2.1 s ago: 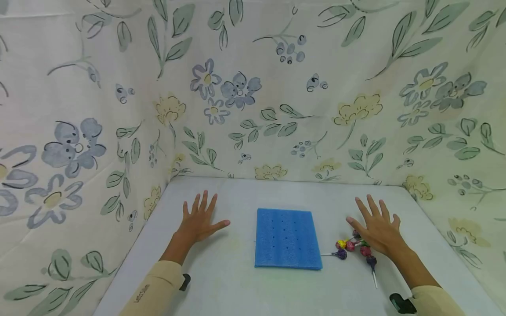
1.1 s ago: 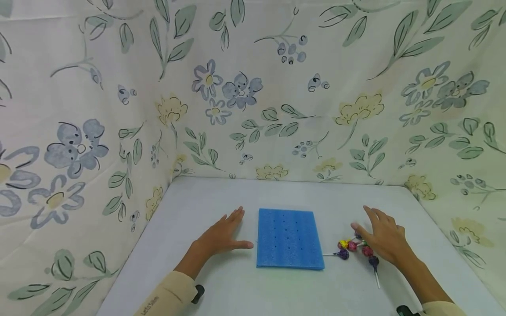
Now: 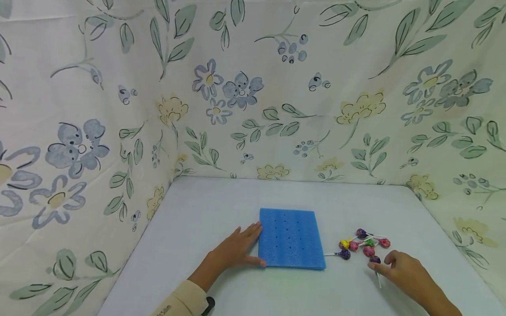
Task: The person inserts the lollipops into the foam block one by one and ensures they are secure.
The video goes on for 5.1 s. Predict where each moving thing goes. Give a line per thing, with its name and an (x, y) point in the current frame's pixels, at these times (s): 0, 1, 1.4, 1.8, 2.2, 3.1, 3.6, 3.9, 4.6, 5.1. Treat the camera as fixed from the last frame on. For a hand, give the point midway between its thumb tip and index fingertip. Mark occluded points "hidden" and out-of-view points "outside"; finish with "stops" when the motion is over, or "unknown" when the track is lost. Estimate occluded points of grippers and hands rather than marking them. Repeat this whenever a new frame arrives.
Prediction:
dark purple and red lollipop: (375, 261) (375, 261) (376, 260) (368, 251) (353, 238) (314, 226) (299, 218) (291, 215) (280, 209) (276, 209)
right hand: (379, 270) (380, 277) (378, 274) (369, 263) (352, 252) (312, 238) (295, 229) (288, 225) (277, 218) (274, 218)

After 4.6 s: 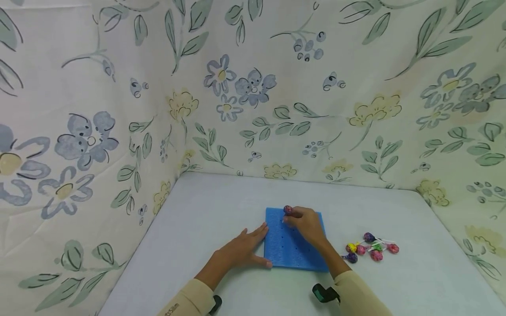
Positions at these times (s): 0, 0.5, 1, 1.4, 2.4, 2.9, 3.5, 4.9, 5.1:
right hand: (284, 218) (282, 218) (281, 221) (282, 220) (325, 230) (353, 241) (393, 245) (401, 249) (399, 248)

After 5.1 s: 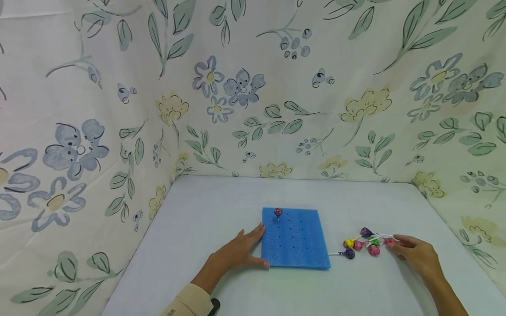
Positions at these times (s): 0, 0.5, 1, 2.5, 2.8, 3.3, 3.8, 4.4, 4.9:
pink lollipop: (391, 242) (392, 239) (391, 228) (358, 220) (346, 219) (323, 219) (304, 217) (288, 217) (284, 216)
right hand: (396, 243) (395, 240) (390, 227) (354, 226) (341, 226) (319, 226) (299, 225) (285, 224) (281, 223)

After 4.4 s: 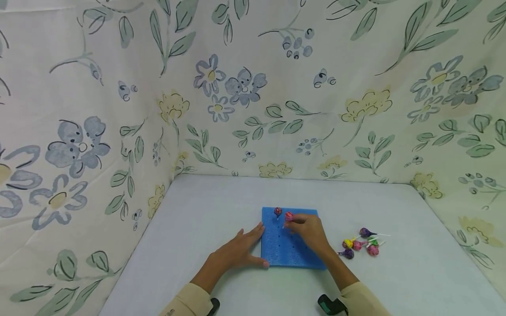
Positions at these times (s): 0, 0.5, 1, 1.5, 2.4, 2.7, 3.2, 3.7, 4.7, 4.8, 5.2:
right hand: (285, 224) (281, 223) (279, 224) (278, 227) (292, 225) (306, 225) (335, 227) (364, 234) (379, 243) stops

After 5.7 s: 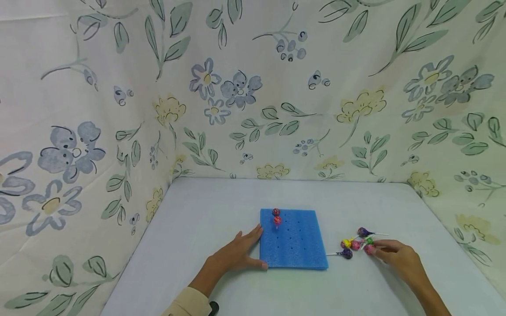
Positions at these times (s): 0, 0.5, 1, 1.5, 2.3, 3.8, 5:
pink lollipop: (370, 250) (370, 251) (372, 250) (370, 238) (349, 227) (295, 224) (280, 227)
right hand: (374, 246) (378, 255) (378, 253) (371, 245) (346, 234) (294, 230) (279, 233)

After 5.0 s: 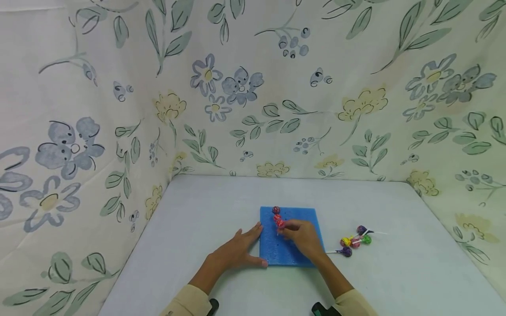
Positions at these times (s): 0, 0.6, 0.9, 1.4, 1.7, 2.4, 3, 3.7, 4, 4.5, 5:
right hand: (279, 231) (278, 234) (278, 234) (292, 233) (311, 231) (353, 231) (376, 236) (372, 239) (370, 240) (369, 240) (370, 233)

